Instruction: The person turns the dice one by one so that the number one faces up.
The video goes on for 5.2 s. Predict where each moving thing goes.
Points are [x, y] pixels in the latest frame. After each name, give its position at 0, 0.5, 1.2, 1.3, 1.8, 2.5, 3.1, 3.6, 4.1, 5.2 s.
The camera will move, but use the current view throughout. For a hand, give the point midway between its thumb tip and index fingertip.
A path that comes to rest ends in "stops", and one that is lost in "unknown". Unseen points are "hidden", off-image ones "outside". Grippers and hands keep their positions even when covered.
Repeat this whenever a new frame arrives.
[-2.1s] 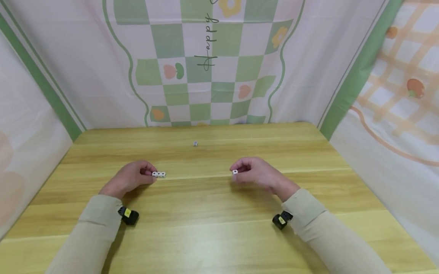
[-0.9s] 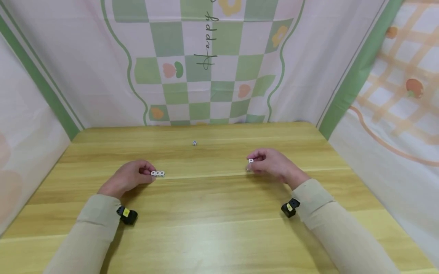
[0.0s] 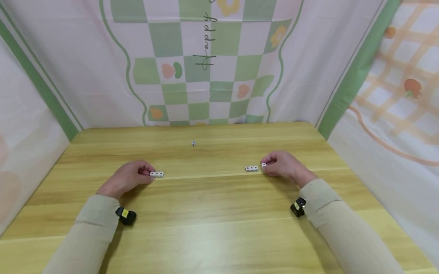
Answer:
left hand: [164, 176] [165, 176] [164, 177] [164, 176] [164, 176] [157, 167] [170, 179] [196, 178] [211, 161] [207, 144]

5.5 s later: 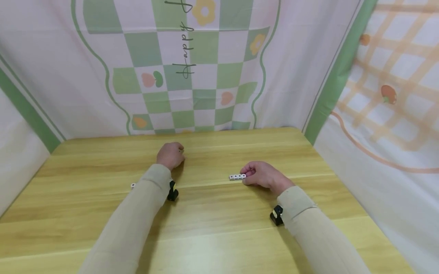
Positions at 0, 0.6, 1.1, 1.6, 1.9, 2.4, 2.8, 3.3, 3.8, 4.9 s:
small white die: [180, 150] [182, 154] [184, 158] [184, 167] [183, 172] [181, 179] [182, 186] [184, 189] stops
left hand: [192, 152] [193, 156] [194, 159] [195, 168] [195, 173] [193, 181] [195, 186] [196, 190] stops

